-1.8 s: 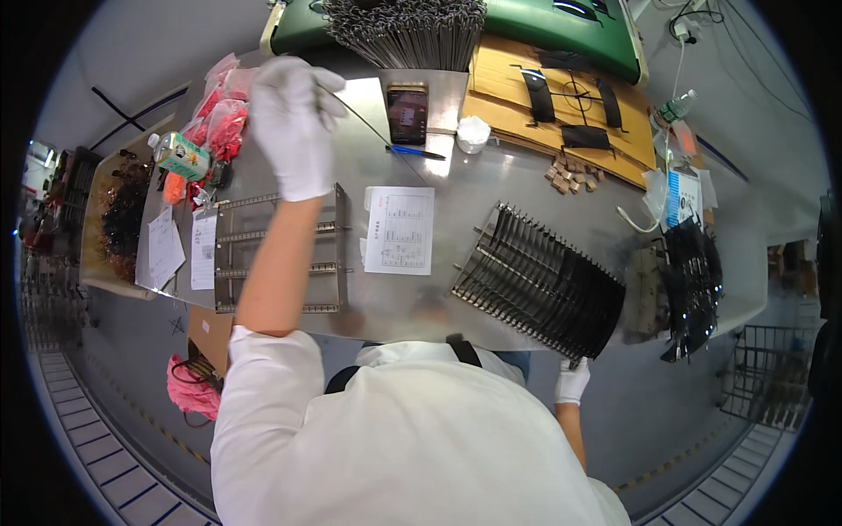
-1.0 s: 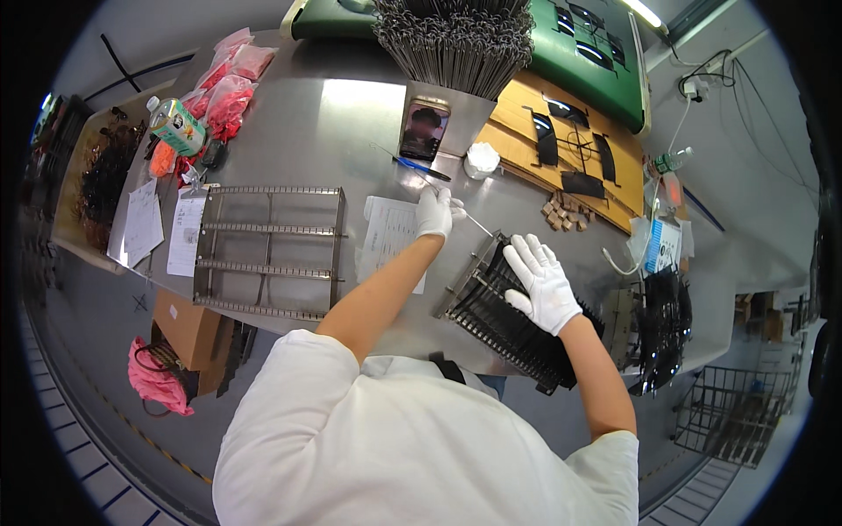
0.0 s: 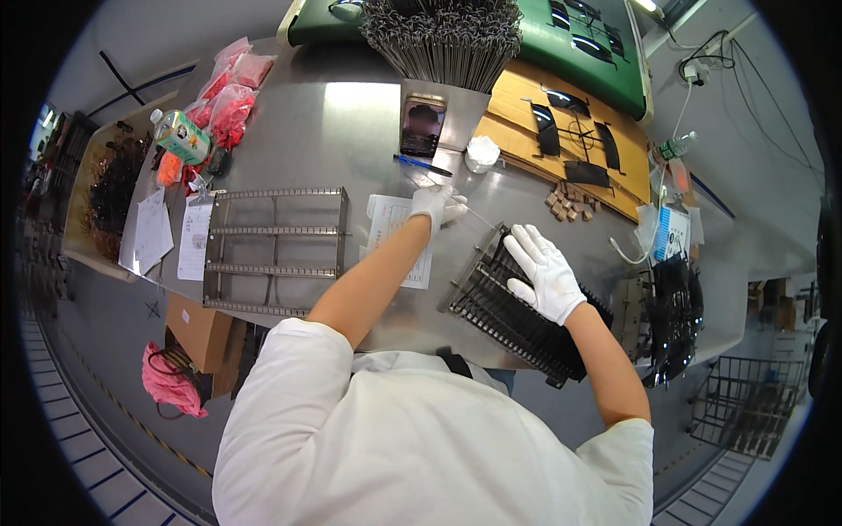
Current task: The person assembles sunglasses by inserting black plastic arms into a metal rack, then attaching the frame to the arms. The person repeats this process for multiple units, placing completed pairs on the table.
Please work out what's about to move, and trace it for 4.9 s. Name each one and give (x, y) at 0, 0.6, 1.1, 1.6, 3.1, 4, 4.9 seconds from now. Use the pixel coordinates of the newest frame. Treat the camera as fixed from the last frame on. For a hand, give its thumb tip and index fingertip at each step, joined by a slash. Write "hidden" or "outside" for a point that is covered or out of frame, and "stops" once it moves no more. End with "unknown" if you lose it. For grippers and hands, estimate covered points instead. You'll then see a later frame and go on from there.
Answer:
thin metal rod: (454, 199) (466, 209) (464, 207) (466, 208) (517, 244) (537, 253) (545, 252)
left hand: (451, 186)/(458, 195) (458, 191)/(458, 194) (429, 172)/(437, 175) (434, 173)/(437, 183) (481, 217)/(471, 226) (494, 227)/(484, 210) (495, 221)/(494, 212)
right hand: (510, 282)/(510, 239) (541, 293)/(538, 253) (554, 302)/(553, 263) (564, 308)/(566, 270) (580, 307)/(588, 272) (587, 305)/(593, 273) (593, 278)/(583, 285)

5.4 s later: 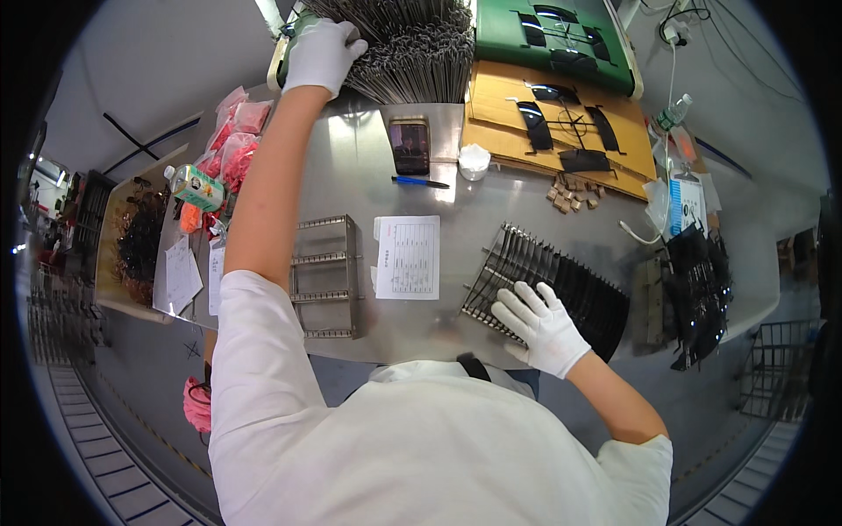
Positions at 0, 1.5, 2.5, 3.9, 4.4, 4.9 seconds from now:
metal rack filled with dark lenses: (546, 292) (552, 273) (551, 273) (553, 271) (554, 270) (564, 275)
thin metal rod: hidden (447, 231) (456, 246) (506, 291) (529, 300) hidden
left hand: (361, 41)/(347, 37) (431, 201)/(433, 208) (444, 221)/(445, 223) (463, 253)/(458, 258) (476, 269)/(466, 264) (485, 275)/(489, 235)
right hand: (513, 345)/(499, 308) (507, 284)/(506, 240) (508, 281)/(505, 238) (584, 334)/(594, 294) (584, 336)/(595, 296) (542, 344)/(536, 331)

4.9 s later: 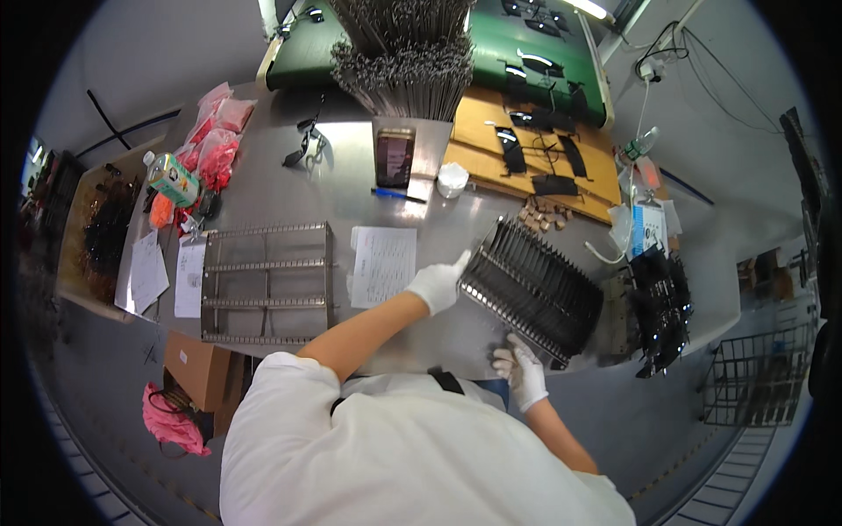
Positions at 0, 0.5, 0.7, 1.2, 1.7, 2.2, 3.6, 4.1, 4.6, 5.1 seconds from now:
metal rack filled with dark lenses: (533, 289) (520, 284) (495, 292) (480, 284) (480, 284) (480, 284) (518, 266) hidden hidden hidden
small sprue with oval sunglass lenses: (305, 142) (305, 142) (305, 142) (305, 142) (310, 131) (246, 179) (238, 184) stops
small brown clip: hidden hidden hidden hidden (562, 235) (546, 300) (569, 275) hidden hidden hidden
left hand: (457, 288)/(462, 250) (432, 341)/(445, 351) (415, 338)/(430, 354) (393, 303)/(397, 329) (331, 165)/(322, 156) (230, 189)/(228, 185) (445, 352)/(478, 331) unknown
right hand: (512, 354)/(506, 343) (533, 294)/(529, 253) (485, 289)/(495, 257) (542, 232)/(545, 225) (560, 237)/(562, 230) (536, 301)/(541, 300) (582, 291)/(591, 278) (515, 322)/(514, 315) (505, 322)/(504, 316) (510, 319)/(509, 309)

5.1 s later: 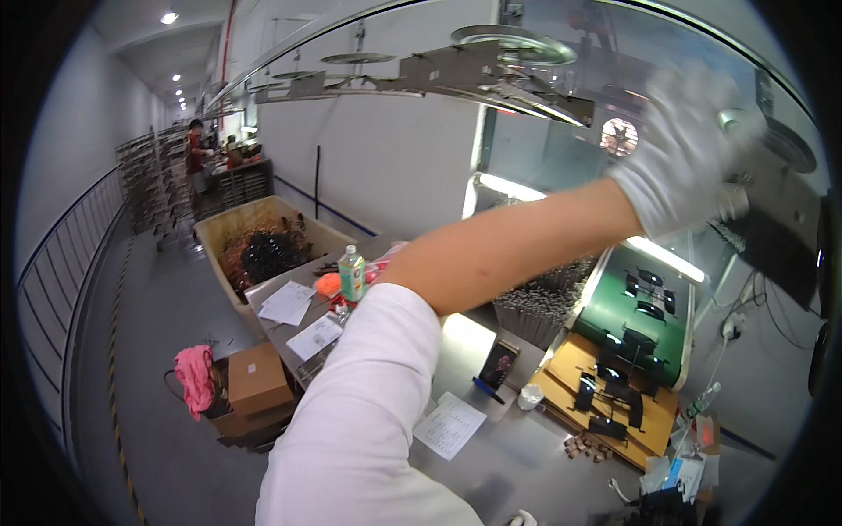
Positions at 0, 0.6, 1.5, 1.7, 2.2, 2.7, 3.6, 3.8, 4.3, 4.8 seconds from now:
slotted metal rack: (493, 87) (519, 88) (513, 489) stops
black cross-shaped lens sprue: (634, 358) (634, 358) (634, 358) (634, 358) (628, 368) (615, 367) (495, 372) (441, 353) (402, 352) (411, 357)
dark curved visor lens: hidden hidden hidden hidden hidden hidden hidden (516, 468) (494, 462) (484, 457)
left hand: (737, 196)/(747, 114) (557, 72)/(525, 31) (514, 439)/(501, 446) (499, 456)/(490, 443) (487, 463)/(493, 448) (502, 452)/(506, 420) (519, 415)/(539, 390) (435, 360)/(458, 327) (398, 358)/(419, 322) (408, 354)/(428, 331)
right hand: (516, 515)/(521, 508) (524, 520)/(531, 514) (613, 434)/(626, 414) (627, 414)/(629, 392) (624, 411)/(626, 393) (614, 431)/(622, 406) (507, 479)/(517, 457) (520, 475)/(505, 475) (495, 459)/(482, 462) (473, 458)/(518, 434)

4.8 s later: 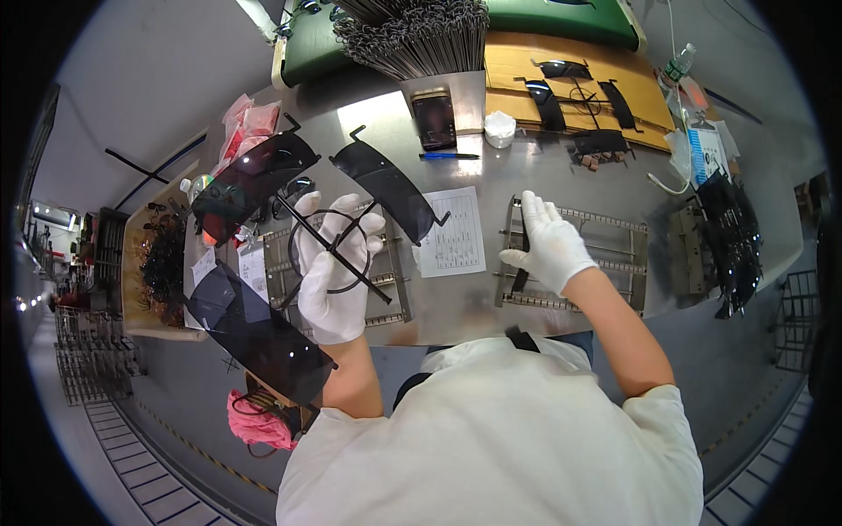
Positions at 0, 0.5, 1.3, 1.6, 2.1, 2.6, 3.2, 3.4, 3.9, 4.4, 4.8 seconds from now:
black cross-shaped lens sprue: (331, 247) (389, 267) (316, 270) (317, 271) (380, 266) (366, 307) (404, 285) (443, 287) hidden hidden hidden
dark curved visor lens: hidden (471, 206) (541, 240) (540, 244) (527, 247) stops
dark curved visor lens: hidden hidden hidden hidden hidden (553, 223) (535, 246) stops
dark curved visor lens: hidden hidden hidden hidden hidden hidden hidden hidden (576, 223) (549, 248) (538, 251)
left hand: (323, 257)/(314, 191) (373, 278)/(378, 206) (267, 275)/(322, 206) (268, 275)/(321, 209) (323, 248)/(408, 220) (299, 274)/(406, 306) (359, 226)/(452, 271) (409, 220)/(488, 273) (235, 244)/(270, 227) (377, 160)/(400, 163) (535, 206)/(532, 170)
right hand: (508, 255)/(530, 191) (457, 273)/(481, 185) (539, 243)/(522, 265) (529, 251)/(518, 246) (520, 259)/(548, 202) (550, 244)/(543, 214) (517, 255)/(548, 227) (525, 244)/(546, 180) (575, 234)/(562, 217) (538, 245)/(543, 239) (520, 251)/(553, 223)

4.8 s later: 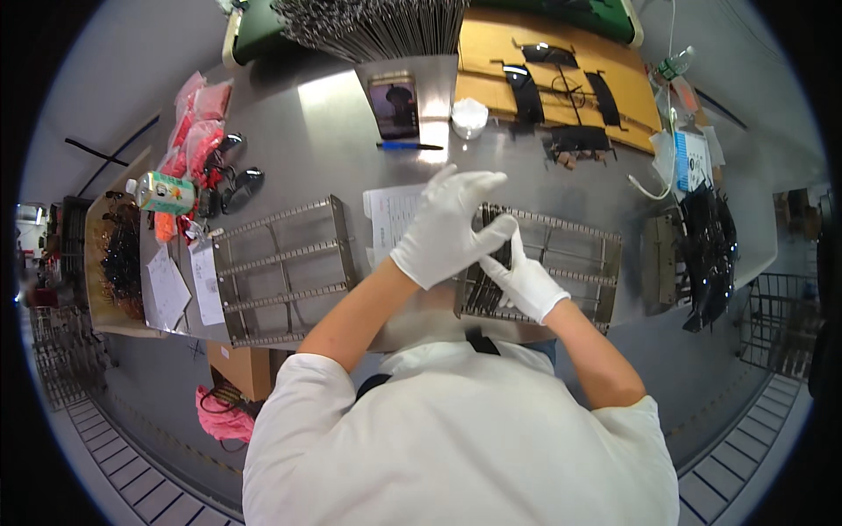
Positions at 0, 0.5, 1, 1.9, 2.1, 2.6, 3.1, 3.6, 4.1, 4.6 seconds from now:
black cross-shaped lens sprue: (566, 92) (563, 92) (603, 142) (317, 221) (274, 262) (307, 251) (422, 315) (308, 303) (324, 299) (378, 370)
dark curved visor lens: (503, 263) hidden hidden (519, 277) stops
dark curved visor lens: hidden hidden (628, 235) (542, 250) (521, 257) (516, 258) (521, 265) (527, 274) stops
dark curved visor lens: hidden hidden hidden hidden hidden hidden (491, 216) (546, 255) (518, 252) (528, 263)
left hand: (502, 223)/(502, 180) (536, 272)/(537, 221) (550, 240)/(541, 186) (313, 218)/(317, 129) (295, 312)/(236, 182) (315, 270)/(280, 173) (380, 285)/(420, 234) (263, 332)/(304, 220) (280, 321)/(332, 218) (317, 335)/(437, 316)
right hand: (483, 262)/(521, 227) (589, 155)/(571, 116) (625, 232)/(627, 204) (545, 255)/(530, 234) (520, 253)/(505, 261) (494, 262)/(533, 215) (452, 287)/(505, 198) (550, 252)/(533, 263) (500, 258)/(539, 224) (466, 335)/(441, 266)

